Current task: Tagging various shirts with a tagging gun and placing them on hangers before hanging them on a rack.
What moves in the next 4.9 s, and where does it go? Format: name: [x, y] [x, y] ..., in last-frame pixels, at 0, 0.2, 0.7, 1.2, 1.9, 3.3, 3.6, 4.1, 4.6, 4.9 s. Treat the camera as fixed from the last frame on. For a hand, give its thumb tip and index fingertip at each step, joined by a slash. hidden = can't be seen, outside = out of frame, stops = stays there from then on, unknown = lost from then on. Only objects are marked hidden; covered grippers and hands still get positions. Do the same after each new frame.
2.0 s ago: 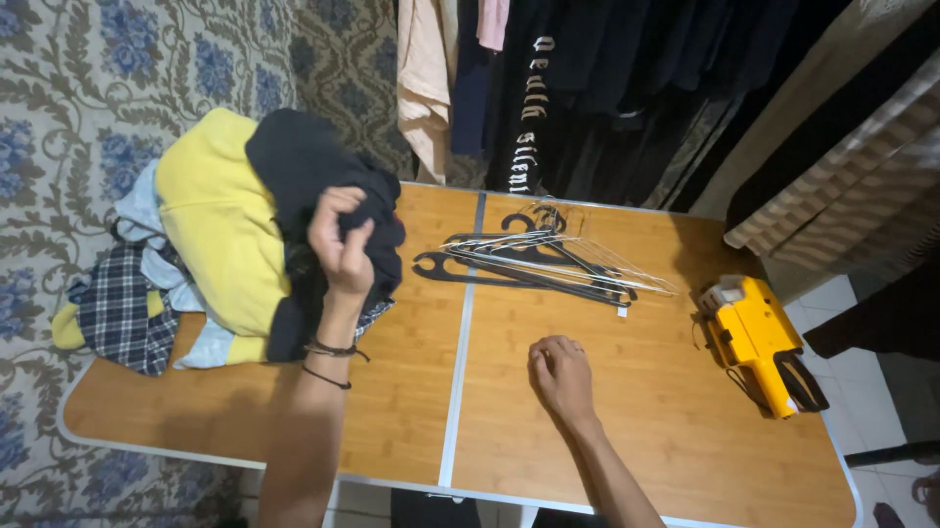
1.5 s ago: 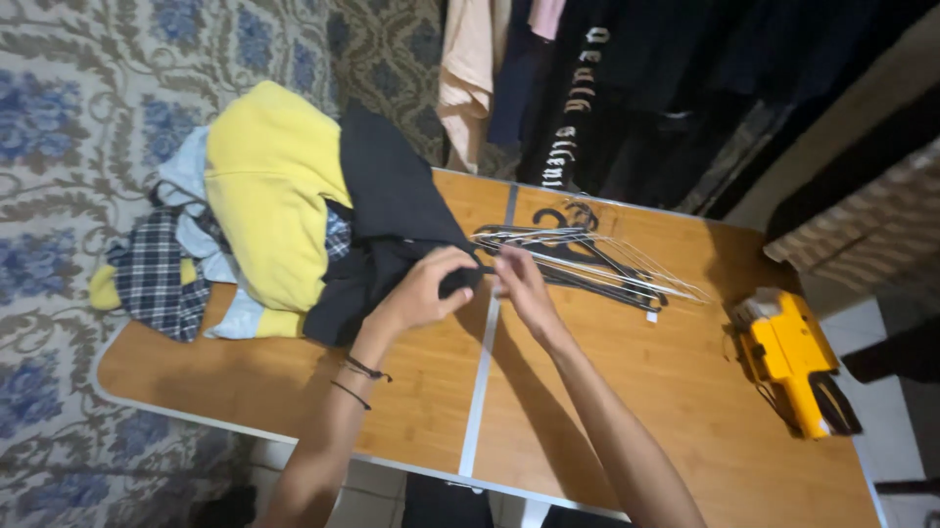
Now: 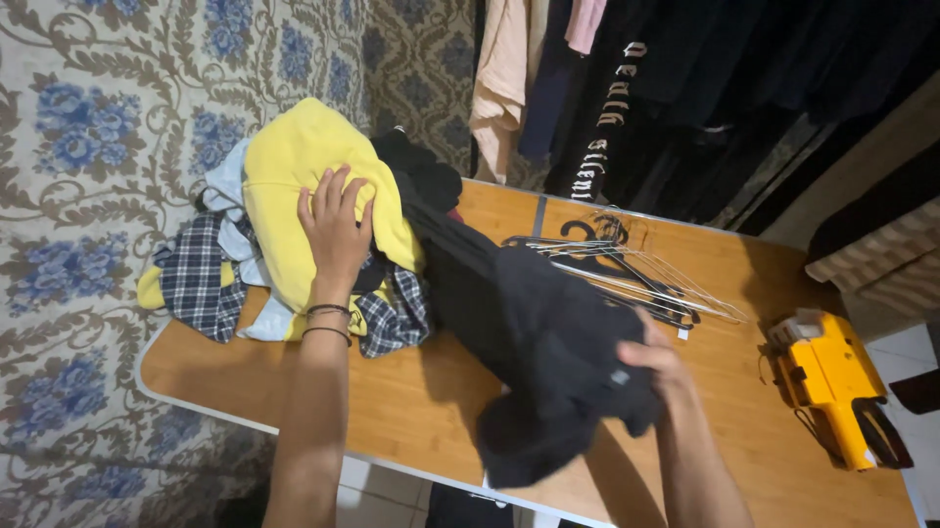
black button-up shirt: [536, 337] [585, 370] [622, 387] [540, 356] [545, 371] [595, 389] [568, 398] [577, 428] [562, 436] [562, 432]
left hand: [370, 201]/[362, 182] [379, 203]/[371, 184] [397, 216]/[390, 183] [561, 372]/[536, 310] [536, 343]/[536, 318] [513, 376]/[526, 346] [524, 384]/[527, 336] [505, 416]/[517, 410] [473, 377]/[484, 363] [487, 373]/[486, 349]
right hand: [626, 352]/[611, 308] [667, 363]/[646, 323] [764, 328]/[723, 300] [575, 358]/[583, 332] [609, 354]/[621, 336] [727, 365]/[743, 348] [625, 396]/[651, 363] [675, 369]/[658, 357] [670, 367]/[668, 357] [673, 364]/[671, 351]

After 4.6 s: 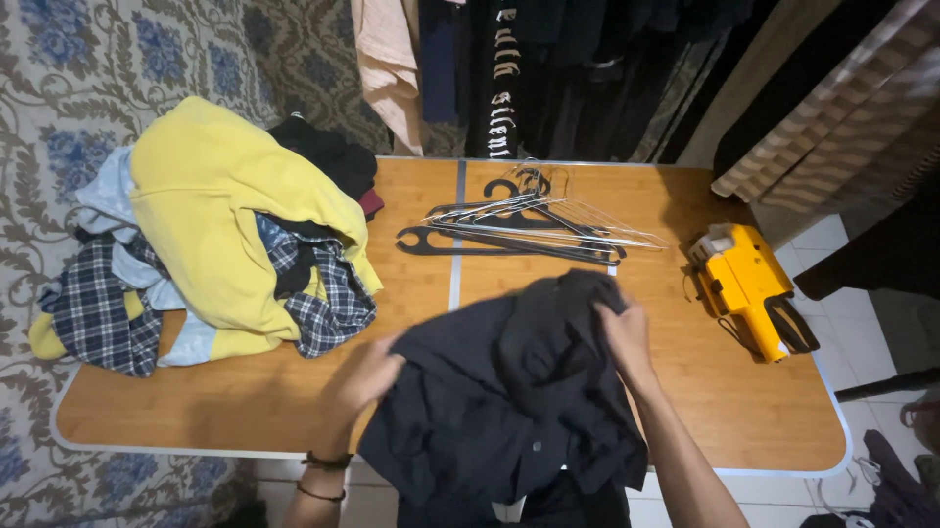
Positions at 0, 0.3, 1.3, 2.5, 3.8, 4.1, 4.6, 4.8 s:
black button-up shirt: [507, 393] [508, 388] [519, 361] [502, 402] [514, 358] [523, 327] [515, 351] [525, 326]
left hand: [409, 357]/[419, 341] [414, 350]/[408, 327] [417, 258]/[417, 252] [450, 360]/[458, 301] [409, 273]/[406, 242] [395, 233]/[394, 192] [373, 232]/[362, 226] [327, 222]/[315, 218]
right hand: [596, 304]/[594, 295] [597, 300]/[595, 288] [636, 288]/[660, 279] [551, 379]/[574, 349] [626, 275]/[642, 258] [645, 237]/[664, 213] [648, 286]/[648, 273] [781, 317]/[758, 283]

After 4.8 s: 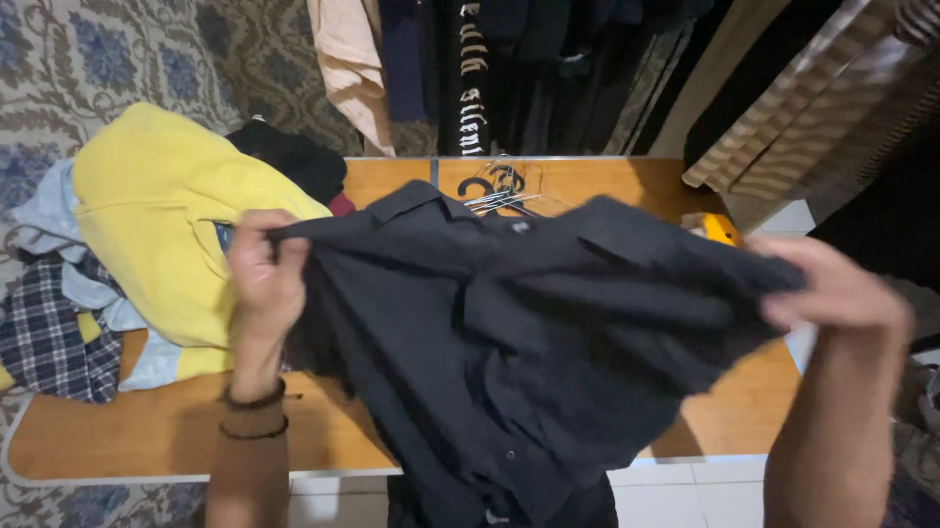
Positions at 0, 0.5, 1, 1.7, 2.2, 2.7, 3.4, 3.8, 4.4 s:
black button-up shirt: [514, 337] [503, 358] [503, 377] [517, 389] [507, 382] stops
left hand: [303, 237]/[290, 233] [380, 215]/[362, 209] [331, 271]/[324, 263] [379, 269]/[371, 263] [395, 281]/[394, 257] [453, 281]/[461, 267] [491, 311]/[493, 298] [497, 319]/[494, 311] [471, 262]/[468, 252]
right hand: [769, 318]/[745, 283] [638, 255]/[669, 246] [687, 315]/[701, 298] [639, 291]/[647, 280] [616, 286]/[625, 257] [546, 263]/[552, 255] [535, 333]/[564, 300] [544, 341]/[575, 307] [549, 260]/[557, 255]

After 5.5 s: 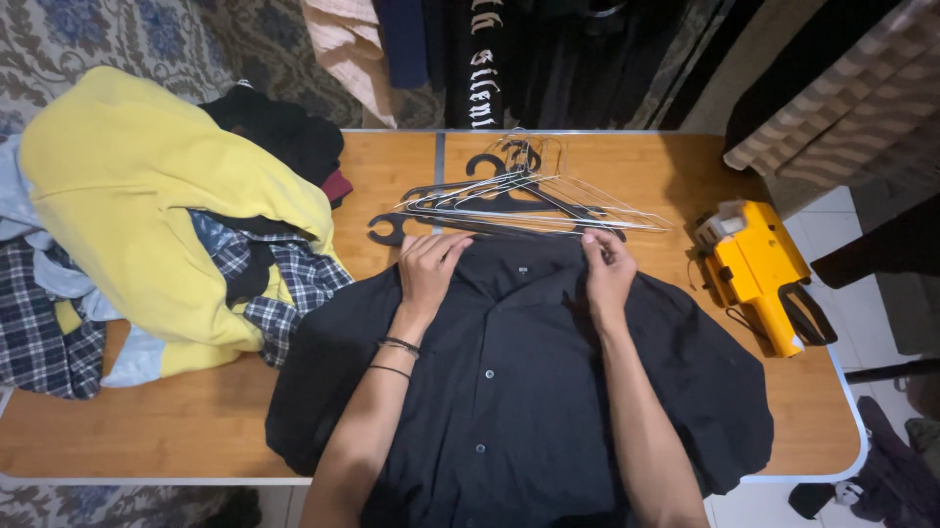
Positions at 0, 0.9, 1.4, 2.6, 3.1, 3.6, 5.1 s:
black button-up shirt: [514, 381] [514, 383] [511, 379] [526, 403] [525, 401] [521, 390] [516, 391]
left hand: [466, 243]/[464, 236] [461, 241]/[453, 220] [457, 311]/[456, 287] [279, 326]/[279, 318] [479, 419]/[469, 360] [490, 340]/[488, 316] [465, 276]/[465, 259]
right hand: [586, 237]/[586, 234] [575, 254]/[586, 226] [553, 271]/[554, 263] [757, 325]/[785, 327] [563, 375]/[587, 329] [578, 336]/[592, 315] [621, 259]/[631, 254]

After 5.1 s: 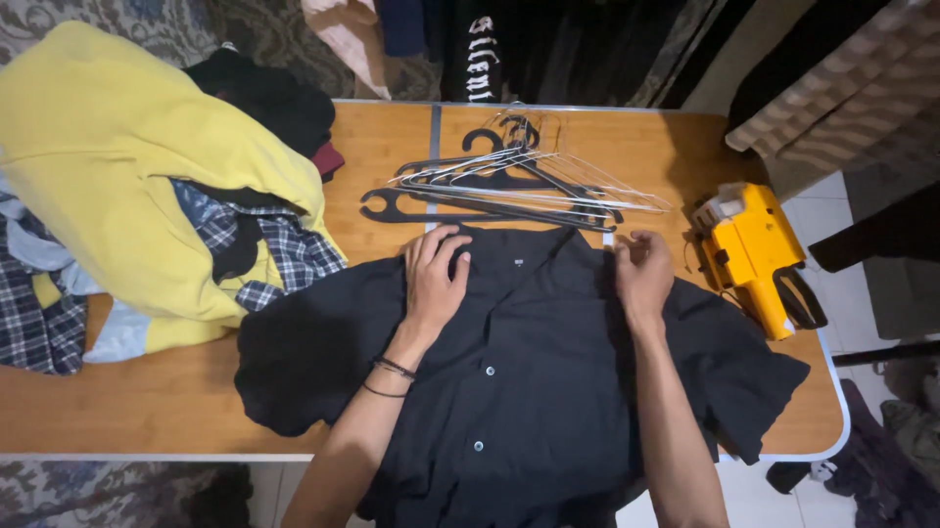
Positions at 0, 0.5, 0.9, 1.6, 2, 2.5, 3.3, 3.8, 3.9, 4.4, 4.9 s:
yellow tagging gun: [752, 249] [751, 248] [752, 247] [752, 249] [748, 245] [757, 234] [665, 284] [584, 281] [585, 278] [708, 268] [681, 281]
left hand: [467, 258]/[467, 241] [472, 260]/[476, 249] [473, 262]/[477, 246] [473, 265]/[476, 249] [474, 265]/[477, 250] [476, 265]/[479, 255] [508, 270]/[512, 265] [484, 280]/[487, 263] [481, 282]/[488, 260] [554, 264]/[560, 257] [597, 251]/[600, 236]
right hand: [624, 243]/[635, 238] [737, 278]/[785, 261] [721, 292]/[784, 265] [733, 295]/[778, 290] [723, 289]/[775, 280] [757, 289]/[782, 284] [663, 337]/[651, 331] [608, 330]/[605, 315] [612, 330]/[610, 316] [701, 334]/[690, 323] [678, 342]/[670, 333]

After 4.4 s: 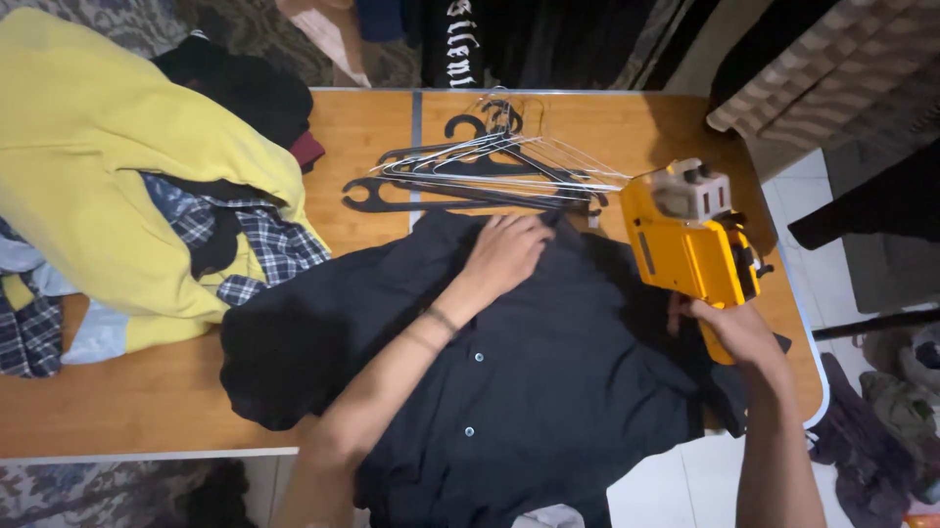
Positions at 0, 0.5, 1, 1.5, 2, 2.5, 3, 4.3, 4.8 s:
yellow tagging gun: [693, 246] [666, 260] [670, 261] [659, 264] [615, 271] [601, 264] [596, 260] [708, 210] [722, 213]
small white tag: [593, 220] [596, 217] [599, 215] [560, 214] [476, 242] hidden hidden [504, 252] [503, 248]
left hand: [541, 246]/[547, 239] [584, 234]/[587, 218] [583, 233]/[586, 226] [565, 214]/[566, 209] [484, 247]/[481, 230] [509, 243]/[505, 239] [504, 245]/[498, 241] [503, 259]/[501, 256] [484, 255]/[500, 240]
right hand: [687, 312]/[676, 302] [665, 321]/[657, 312] [670, 322]/[660, 308] [659, 325]/[648, 314] [630, 329]/[621, 311] [614, 324]/[606, 302] [620, 316]/[611, 299] [706, 257]/[741, 253] [707, 260]/[757, 248]

